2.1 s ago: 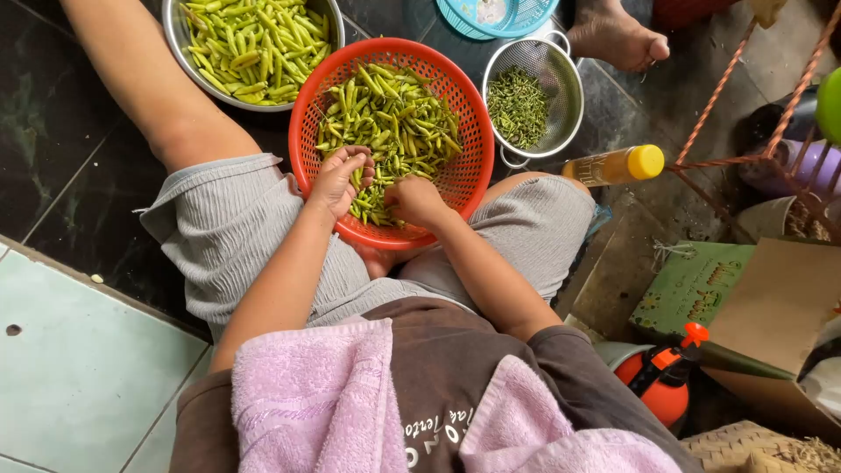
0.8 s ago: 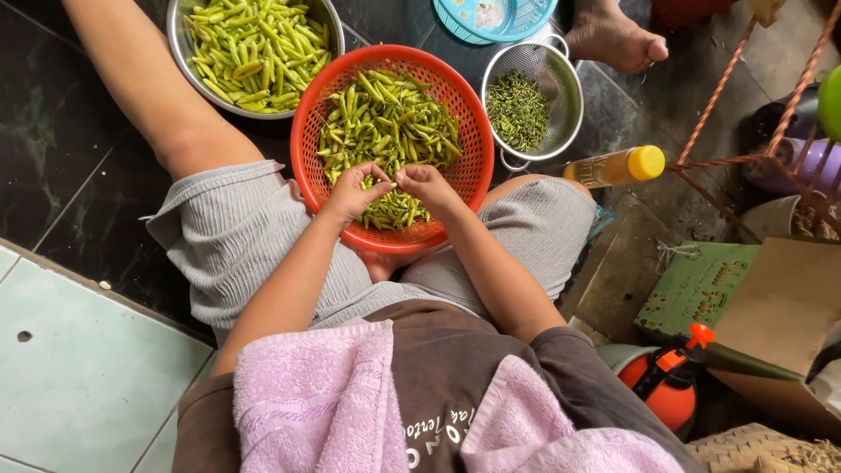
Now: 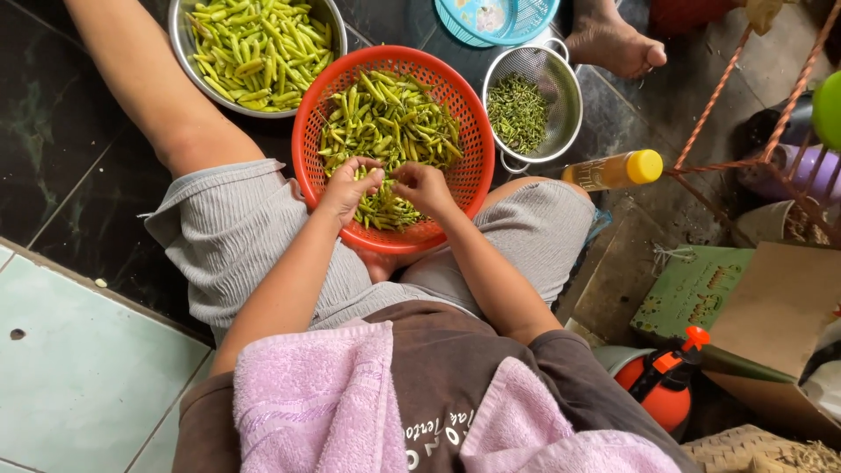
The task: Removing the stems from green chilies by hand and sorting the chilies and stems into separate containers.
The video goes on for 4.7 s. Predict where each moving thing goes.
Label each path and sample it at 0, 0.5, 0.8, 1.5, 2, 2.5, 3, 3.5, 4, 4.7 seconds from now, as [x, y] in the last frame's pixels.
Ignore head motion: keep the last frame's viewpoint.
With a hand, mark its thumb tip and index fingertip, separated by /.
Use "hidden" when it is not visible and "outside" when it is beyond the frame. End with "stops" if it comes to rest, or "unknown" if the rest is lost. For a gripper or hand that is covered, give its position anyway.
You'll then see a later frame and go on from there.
handful of green chilies: [363, 176] [364, 178] [333, 165] [317, 161] [325, 166] [344, 170] [356, 178] [347, 180] [356, 175] [340, 177]
left hand: [385, 171]/[378, 164] [388, 174]/[384, 169] [338, 138]/[342, 130] [312, 131]/[313, 120] [321, 137]/[324, 128] [360, 162]/[354, 153] [388, 178]/[383, 172] [353, 155]/[356, 151] [382, 173]/[376, 168] [350, 150]/[356, 149]
right hand: [391, 189]/[391, 178] [397, 181]/[401, 186] [377, 217]/[417, 196] [369, 189]/[357, 155] [373, 176]/[365, 171] [393, 181]/[392, 171] [390, 164]/[394, 176] [389, 193]/[385, 185] [381, 165]/[382, 168] [367, 189]/[364, 182]

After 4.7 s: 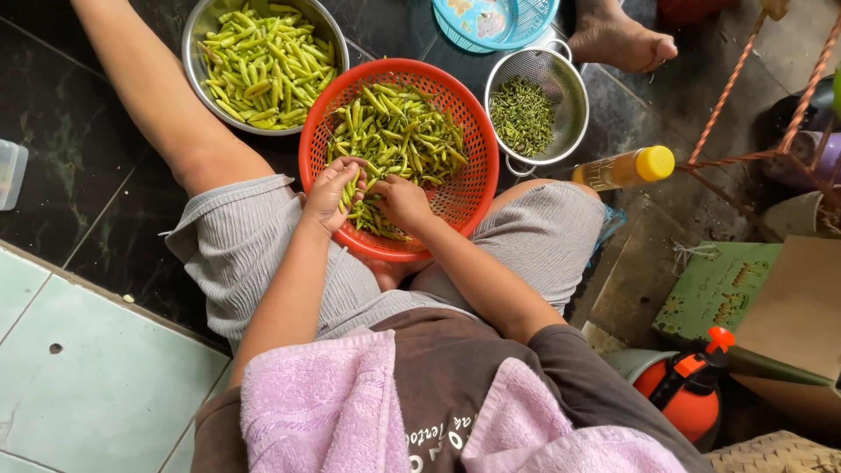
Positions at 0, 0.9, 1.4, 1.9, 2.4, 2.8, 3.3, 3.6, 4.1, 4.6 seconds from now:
handful of green chilies: [350, 191] [357, 185] [237, 51] hidden hidden hidden hidden hidden hidden hidden
handful of green chilies: hidden hidden hidden hidden [367, 195] [368, 187] [366, 188] [365, 187] [351, 173] [343, 175]
left hand: [358, 164]/[364, 162] [383, 192]/[379, 186] [183, 15]/[206, 16] [385, 184]/[382, 179] [379, 183]/[380, 184] [380, 182]/[377, 178] [382, 186]/[377, 178] [376, 185]/[373, 178] [367, 175]/[361, 167] [348, 164]/[346, 161]
right hand: [376, 200]/[374, 194] [388, 188]/[391, 195] [365, 218]/[358, 208] [383, 179]/[386, 184] [385, 179]/[386, 189] [391, 169]/[391, 173] [382, 180]/[382, 177] [375, 189]/[377, 179] [393, 179]/[382, 171] [373, 198]/[376, 191]

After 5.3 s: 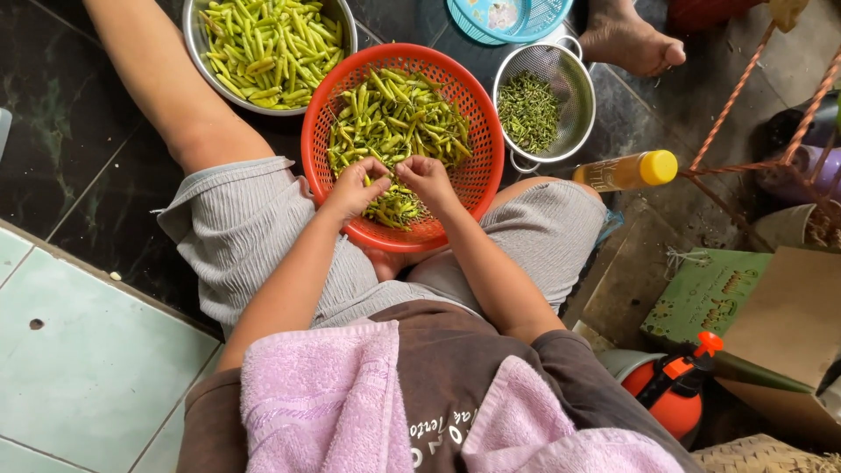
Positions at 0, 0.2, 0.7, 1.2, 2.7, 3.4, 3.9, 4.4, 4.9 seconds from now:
left hand: [391, 181]/[390, 172] [376, 165]/[380, 156] [386, 171]/[381, 161] [395, 184]/[393, 175] [384, 171]/[383, 163] [390, 168]/[389, 174] [369, 156]/[373, 159] [389, 168]/[392, 169] [386, 164]/[385, 168]
right hand: [391, 165]/[395, 173] [392, 190]/[389, 187] [396, 178]/[396, 175] [400, 164]/[401, 173] [392, 182]/[388, 178] [395, 170]/[396, 173] [403, 212]/[405, 194] [389, 180]/[390, 170] [396, 170]/[395, 174]

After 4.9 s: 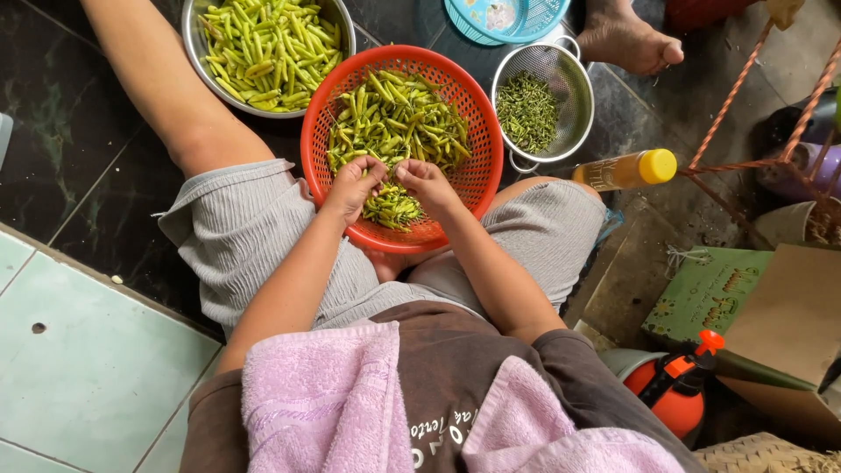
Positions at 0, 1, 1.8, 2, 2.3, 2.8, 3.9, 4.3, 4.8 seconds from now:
handful of green chilies: [372, 184] [367, 177] [356, 167] [361, 169] [364, 172] stops
left hand: [385, 165]/[385, 168] [392, 177]/[386, 174] [380, 162]/[372, 156] [385, 167]/[379, 161] [379, 160]/[375, 160] [366, 152]/[369, 156] [369, 153]/[371, 153] [390, 168]/[383, 166] [374, 156]/[372, 157]
right hand: [396, 170]/[395, 174] [390, 167]/[393, 168] [393, 176]/[394, 172] [383, 173]/[388, 172] [389, 167]/[388, 166] [391, 172]/[399, 169] [398, 187]/[407, 186] [390, 167]/[386, 161] [390, 164]/[389, 174]

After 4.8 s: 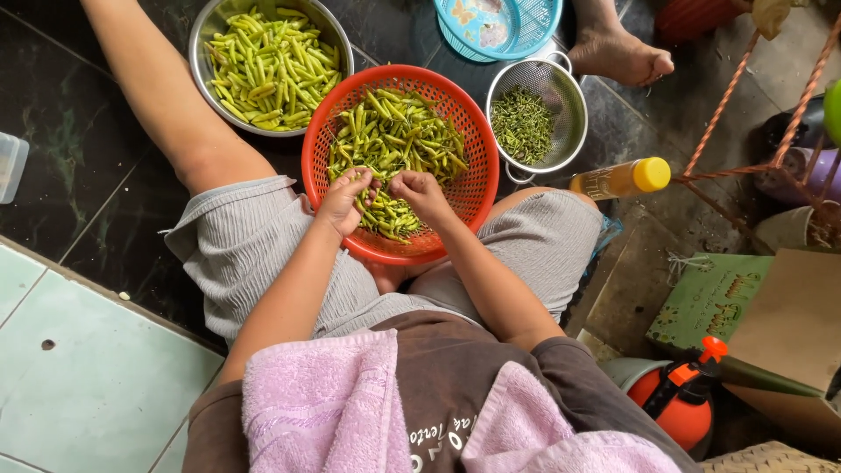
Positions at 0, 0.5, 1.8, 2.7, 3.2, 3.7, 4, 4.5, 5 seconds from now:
handful of green chilies: [364, 193] [263, 66] hidden hidden hidden hidden hidden hidden hidden
handful of green chilies: hidden hidden hidden [394, 221] [362, 192] [349, 188] [362, 194] [376, 201] [353, 194]
left hand: [372, 172]/[370, 173] [259, 38]/[252, 35] [313, 149]/[320, 152] [410, 226]/[404, 217] [367, 186]/[371, 171] [361, 182]/[357, 176] [384, 195]/[379, 181] [394, 199]/[395, 198] [354, 178]/[359, 171]
right hand: [388, 180]/[386, 189] [394, 213]/[395, 214] [383, 212]/[370, 204] [409, 200]/[411, 209] [392, 200]/[392, 193] [383, 205]/[385, 198] [393, 189]/[398, 195] [389, 189]/[391, 195] [390, 201]/[393, 192]

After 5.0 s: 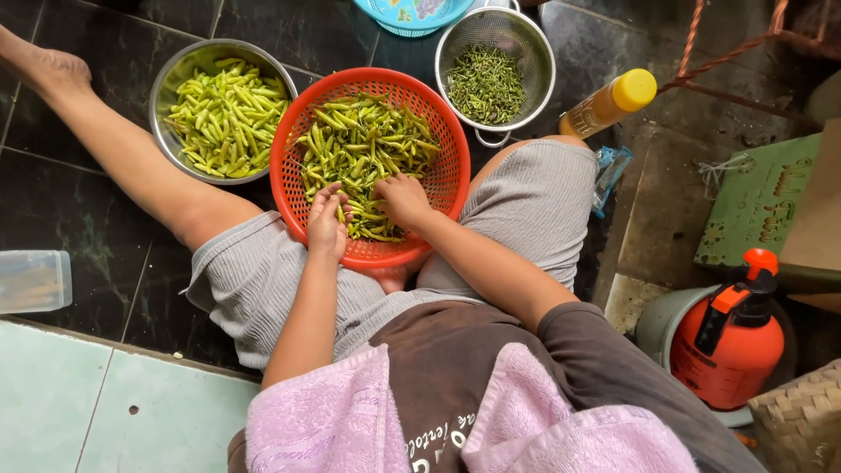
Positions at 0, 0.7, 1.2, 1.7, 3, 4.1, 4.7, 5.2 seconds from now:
handful of green chilies: [339, 210] [353, 210] [329, 207] [329, 206] [335, 205] [336, 209] [340, 207] [305, 193]
left hand: [335, 195]/[338, 187] [370, 205]/[367, 196] [321, 191]/[324, 188] [312, 191]/[325, 185] [350, 192]/[346, 188] [329, 193]/[341, 182] [356, 198]/[353, 190] [298, 179]/[299, 171]
right hand: [377, 206]/[377, 196] [368, 190]/[370, 193] [365, 210]/[369, 203] [350, 191]/[349, 189] [344, 193]/[344, 184] [373, 219]/[377, 211] [352, 201]/[351, 196] [351, 234]/[330, 220]

